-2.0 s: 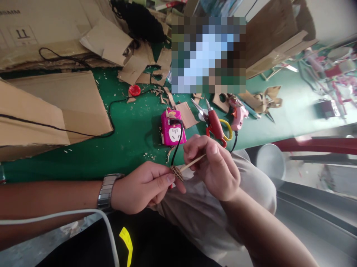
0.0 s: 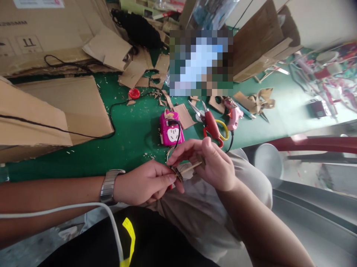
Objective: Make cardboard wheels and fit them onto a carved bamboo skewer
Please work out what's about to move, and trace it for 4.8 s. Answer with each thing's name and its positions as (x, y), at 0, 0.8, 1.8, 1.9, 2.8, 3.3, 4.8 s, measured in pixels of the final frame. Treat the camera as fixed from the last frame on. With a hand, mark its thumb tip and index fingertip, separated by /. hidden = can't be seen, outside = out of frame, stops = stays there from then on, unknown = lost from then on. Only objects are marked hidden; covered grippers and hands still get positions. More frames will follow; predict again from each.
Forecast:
cardboard wheel: (203, 160) (210, 157) (206, 159) (205, 157) (203, 157) (199, 156) (196, 156)
left hand: (183, 176)/(180, 192) (179, 172)/(180, 195) (183, 172)/(180, 191) (183, 173)/(181, 189) (183, 169)/(178, 187) (178, 172)/(180, 184) (175, 171)/(169, 186)
right hand: (212, 132)/(175, 157) (204, 171)/(194, 146) (208, 169)/(197, 149) (207, 168)/(195, 149) (202, 168)/(193, 149) (197, 167)/(185, 148) (193, 165)/(185, 149)

